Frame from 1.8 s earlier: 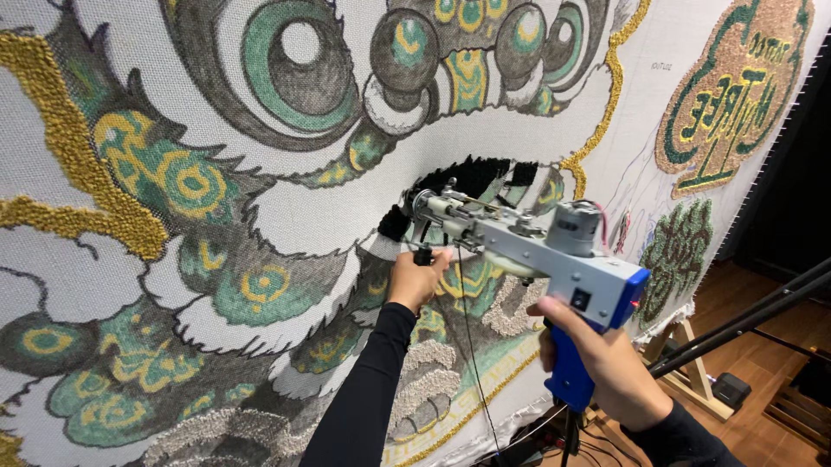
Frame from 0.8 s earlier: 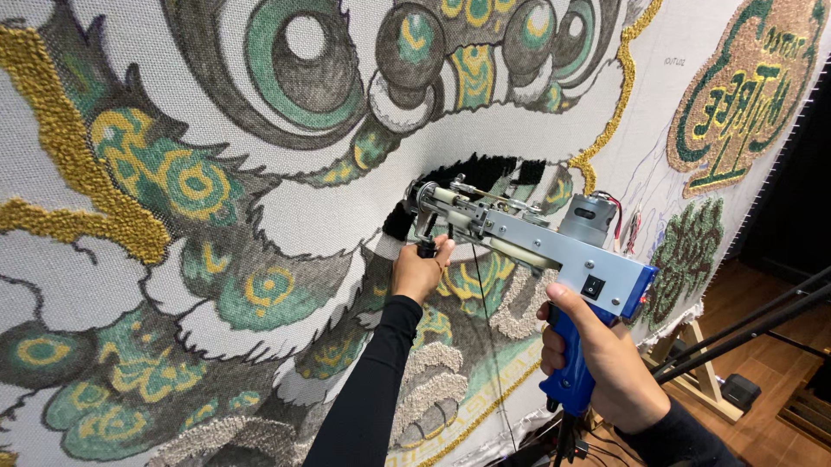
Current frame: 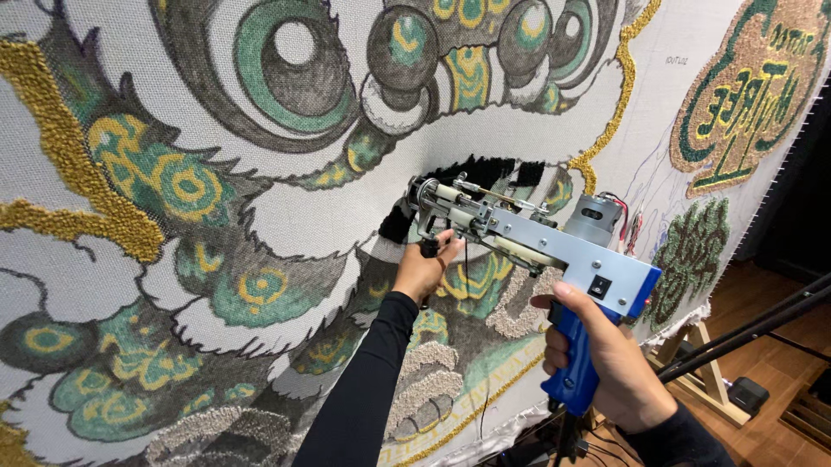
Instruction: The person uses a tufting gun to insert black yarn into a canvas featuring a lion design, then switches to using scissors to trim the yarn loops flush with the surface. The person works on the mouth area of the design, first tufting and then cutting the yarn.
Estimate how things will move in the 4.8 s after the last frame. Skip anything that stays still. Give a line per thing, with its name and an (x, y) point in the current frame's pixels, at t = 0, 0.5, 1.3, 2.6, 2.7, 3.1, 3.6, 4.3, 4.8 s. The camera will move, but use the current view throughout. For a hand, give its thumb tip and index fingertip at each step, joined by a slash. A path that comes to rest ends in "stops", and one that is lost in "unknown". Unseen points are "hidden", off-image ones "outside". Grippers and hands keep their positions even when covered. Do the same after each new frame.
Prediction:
blue and silver tufting gun: (558, 249) (618, 259) (608, 261) (538, 253) (536, 252) (543, 247) (545, 243) (596, 248) (620, 256)
left hand: (466, 240)/(456, 230) (497, 251)/(502, 260) (493, 267)/(495, 275) (460, 239)/(458, 244) (457, 239)/(454, 240) (455, 234)/(451, 240) (451, 235)/(447, 236) (498, 248)/(494, 241) (511, 254)/(511, 254)
right hand: (562, 290)/(536, 308) (643, 301)/(595, 307) (631, 304)/(589, 309) (543, 291)/(529, 311) (539, 289)/(528, 311) (541, 282)/(526, 304) (546, 277)/(530, 302) (613, 286)/(578, 294) (644, 299)/(600, 302)

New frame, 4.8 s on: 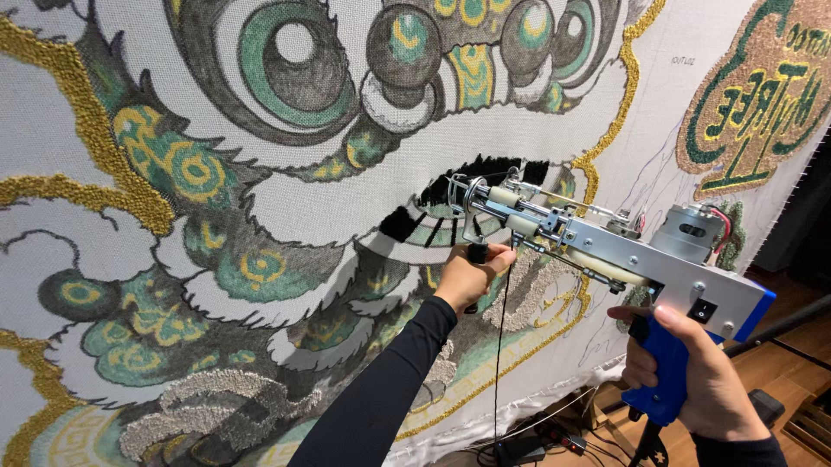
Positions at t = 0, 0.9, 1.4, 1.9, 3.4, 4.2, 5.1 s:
blue and silver tufting gun: (636, 262) (600, 260) (565, 248) (533, 249) (622, 256) (599, 261) (588, 257)
left hand: (513, 254)/(514, 255) (494, 265)/(491, 268) (481, 246)/(481, 247) (460, 235)/(461, 237) (502, 245)/(502, 251) (490, 260)/(492, 267) (487, 254)/(485, 251)
right hand: (662, 312)/(611, 313) (620, 303)/(582, 309) (578, 290)/(556, 302) (525, 293)/(522, 309) (646, 303)/(601, 305) (621, 306)/(582, 311) (600, 292)/(570, 305)

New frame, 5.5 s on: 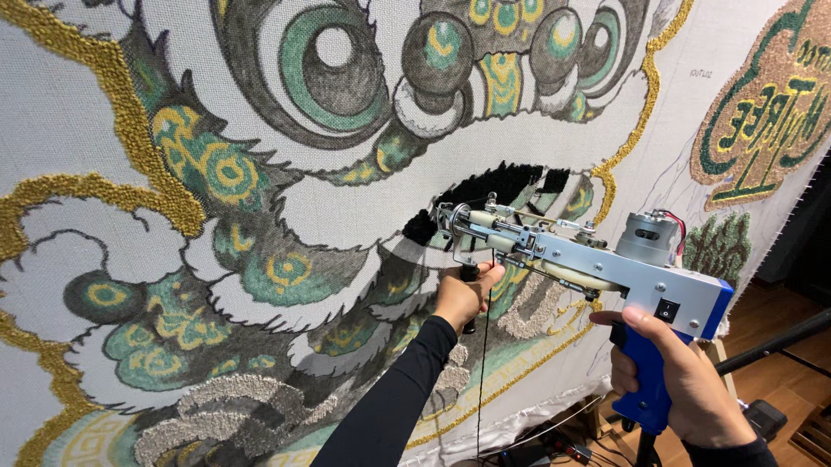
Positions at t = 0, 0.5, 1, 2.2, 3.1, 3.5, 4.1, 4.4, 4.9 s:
blue and silver tufting gun: (613, 272) (615, 272) (607, 268) (545, 258) (554, 259) (580, 262) (650, 284) (654, 287) (642, 267)
left hand: (503, 265)/(502, 263) (506, 267)/(503, 264) (501, 262)/(497, 258) (468, 233)/(473, 248) (468, 233)/(468, 230) (485, 248)/(483, 237) (525, 265)/(521, 269) (506, 253)/(481, 249) (427, 214)/(413, 199)
right hand: (632, 315)/(596, 321) (635, 315)/(599, 321) (618, 306)/(588, 319) (543, 304)/(553, 303) (548, 293)/(544, 315) (585, 303)/(563, 308) (673, 328)/(629, 326) (676, 329)/(630, 324) (669, 310)/(620, 309)

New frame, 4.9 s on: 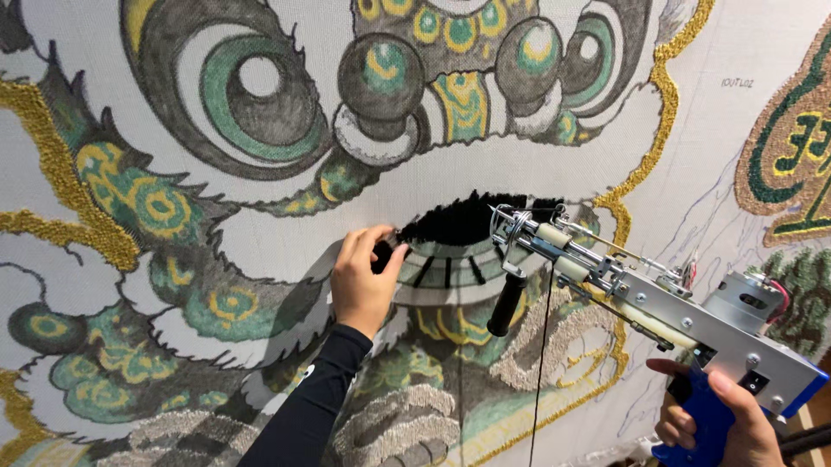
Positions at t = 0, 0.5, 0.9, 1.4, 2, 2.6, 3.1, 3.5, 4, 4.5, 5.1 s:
blue and silver tufting gun: (682, 318) (679, 309) (689, 315) (676, 318) (676, 317) (665, 333) (669, 336) (664, 330) (756, 356) outside outside
left hand: (403, 250)/(388, 232) (400, 250)/(393, 248) (403, 266)/(396, 265) (429, 285)/(423, 280) (415, 252)/(398, 227) (409, 253)/(393, 220) (415, 260)/(396, 221) (456, 296)/(433, 260) (615, 335)/(600, 309) (707, 335)/(709, 335) outside
right hand: (717, 380)/(653, 368) (711, 364)/(652, 354) (725, 371)/(659, 363) (716, 372)/(648, 364) (718, 371)/(646, 363) (700, 379)/(635, 370) (705, 383)/(638, 376) (706, 380)/(637, 371) outside/(727, 398) outside outside

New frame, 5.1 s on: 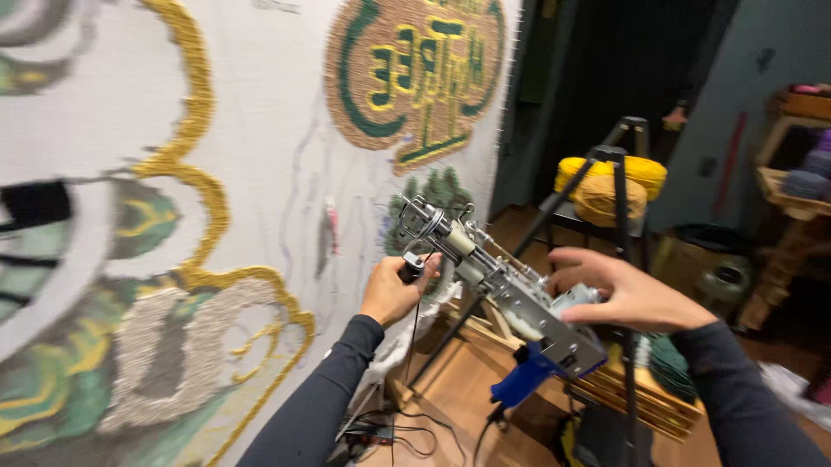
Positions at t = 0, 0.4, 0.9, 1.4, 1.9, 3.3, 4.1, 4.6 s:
blue and silver tufting gun: (519, 307) (569, 361) (582, 374) (553, 365) (524, 373) (518, 348) (504, 330) (504, 330)
left hand: (446, 253)/(443, 256) (525, 292)/(513, 288) (534, 311)/(532, 294) (534, 287)/(537, 279) (503, 318)/(507, 313) (529, 339)/(503, 310) (503, 303)/(478, 281) (424, 253)/(423, 245)
right hand: (569, 318)/(550, 256) (602, 411)/(593, 381) (578, 420)/(593, 414) (544, 390)/(558, 380) (512, 395)/(524, 390) (505, 369)/(525, 359) (594, 294)/(601, 290) (440, 274)/(437, 272)

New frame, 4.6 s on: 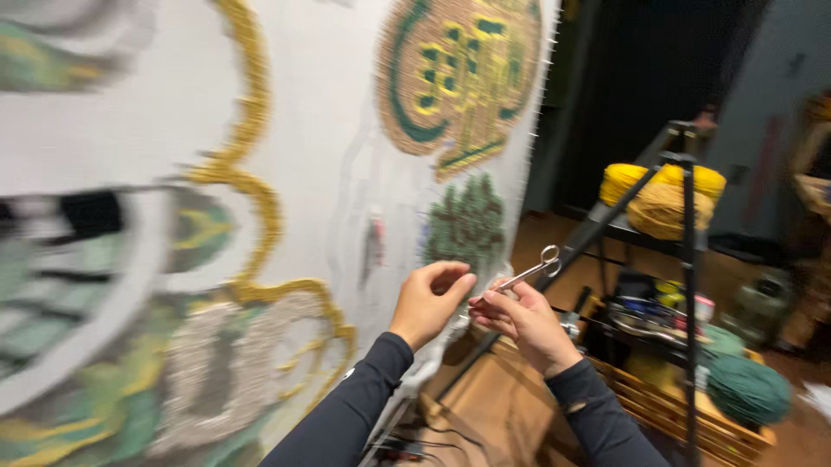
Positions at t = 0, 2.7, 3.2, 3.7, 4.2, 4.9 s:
small steel scissors: (519, 278) (236, 246) (98, 259) (28, 280) outside outside
left hand: (480, 270)/(476, 261) (189, 441)/(185, 427) outside outside outside outside
right hand: (491, 291)/(486, 289) (225, 283)/(218, 289) (88, 252)/(48, 267) outside outside outside

